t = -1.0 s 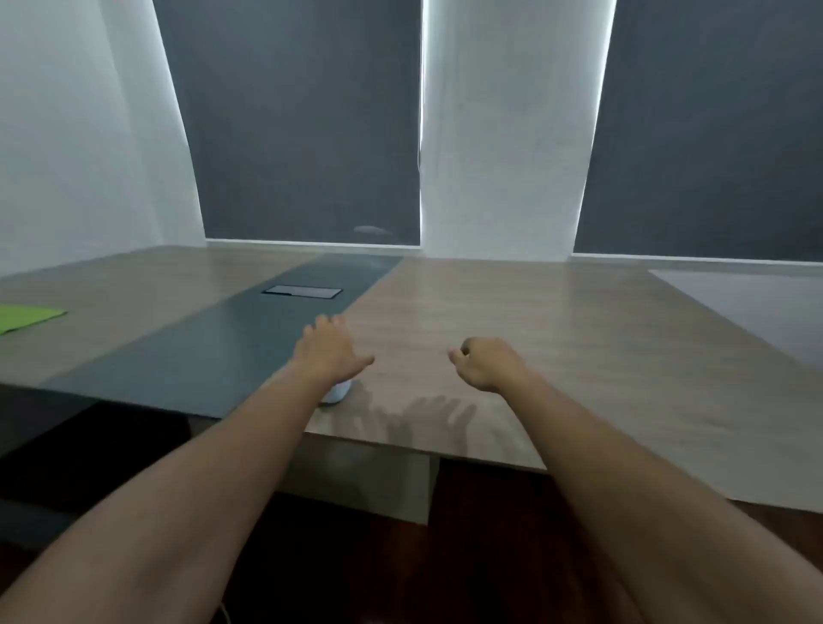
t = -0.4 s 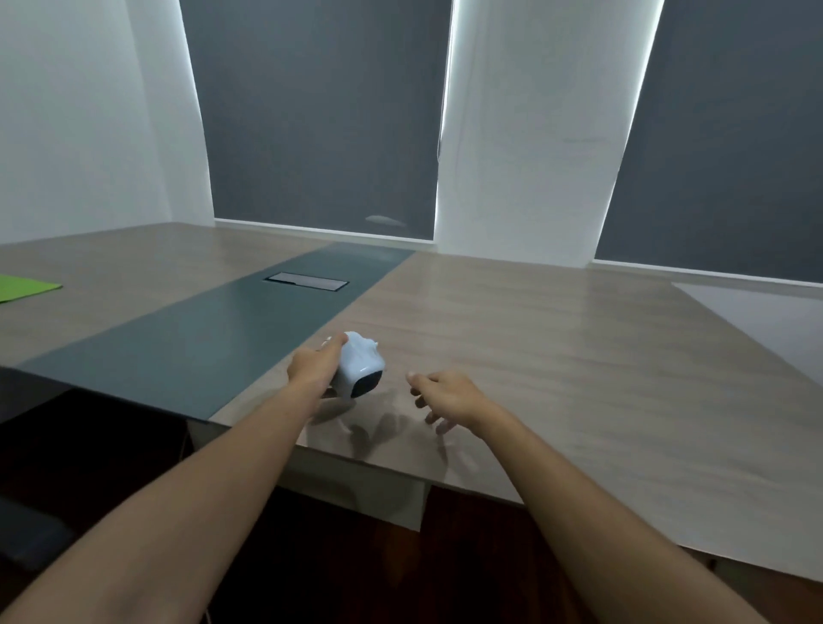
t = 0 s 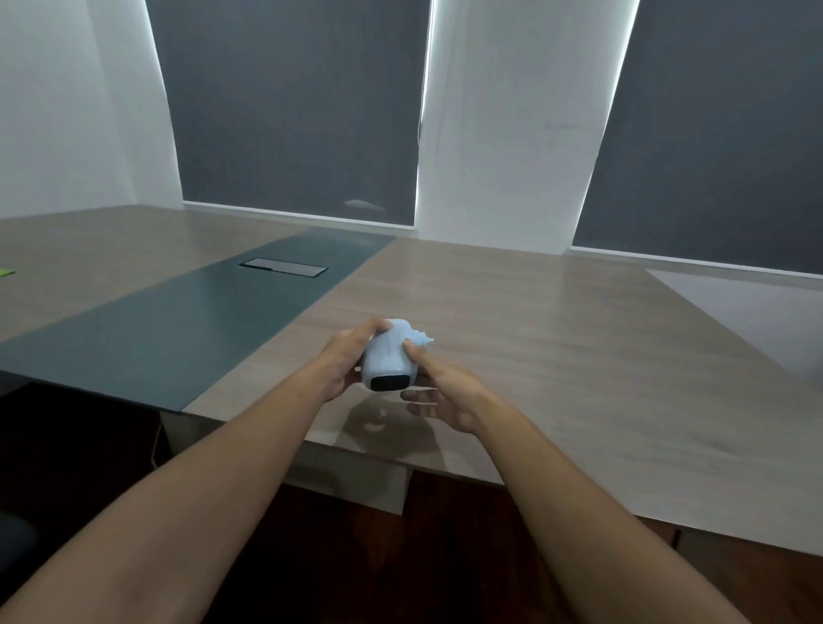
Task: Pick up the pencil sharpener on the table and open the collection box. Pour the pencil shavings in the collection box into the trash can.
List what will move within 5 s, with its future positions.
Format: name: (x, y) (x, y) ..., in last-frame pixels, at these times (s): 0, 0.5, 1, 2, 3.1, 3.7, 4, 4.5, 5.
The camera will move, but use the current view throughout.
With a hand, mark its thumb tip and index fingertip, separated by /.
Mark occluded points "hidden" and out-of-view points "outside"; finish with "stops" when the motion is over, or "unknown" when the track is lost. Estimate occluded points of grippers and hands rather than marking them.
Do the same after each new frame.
light blue pencil sharpener: (390, 356) (417, 353) (440, 367) (438, 382) stops
translucent shavings collection box: hidden (454, 372) (490, 385) (817, 473) outside outside outside outside outside
left hand: (391, 326)/(390, 336) (423, 335)/(423, 334) (441, 361)/(440, 336) (741, 388)/(719, 377) outside outside unknown
right hand: (401, 342)/(396, 366) (464, 363)/(452, 367) (501, 398)/(508, 375) outside outside outside outside outside outside

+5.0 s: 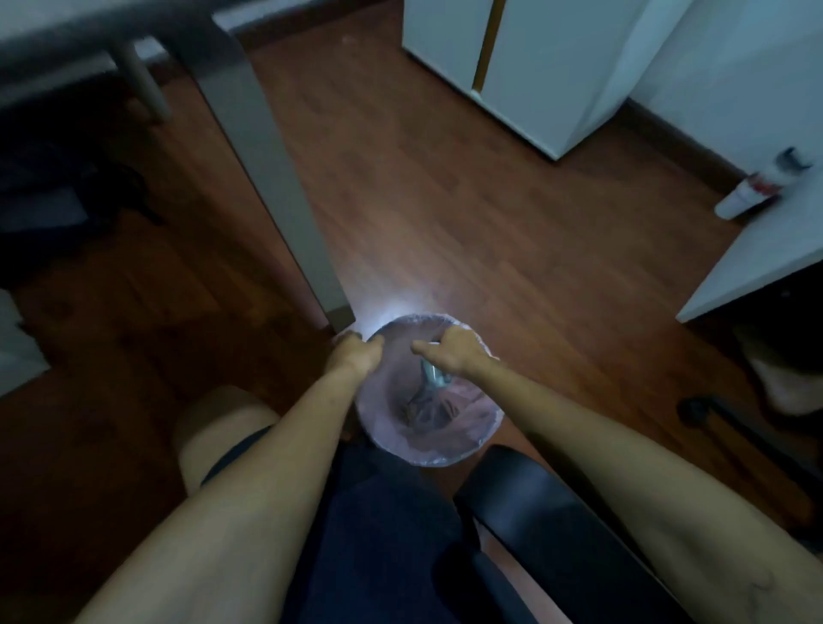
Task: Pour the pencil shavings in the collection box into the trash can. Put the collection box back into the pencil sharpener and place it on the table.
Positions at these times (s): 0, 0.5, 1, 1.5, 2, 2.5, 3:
translucent shavings collection box: (435, 368) (405, 244) hidden hidden hidden hidden hidden
left hand: (380, 335)/(362, 339) (324, 222)/(326, 244) unknown
right hand: (412, 343)/(437, 368) (384, 178)/(384, 221) unknown

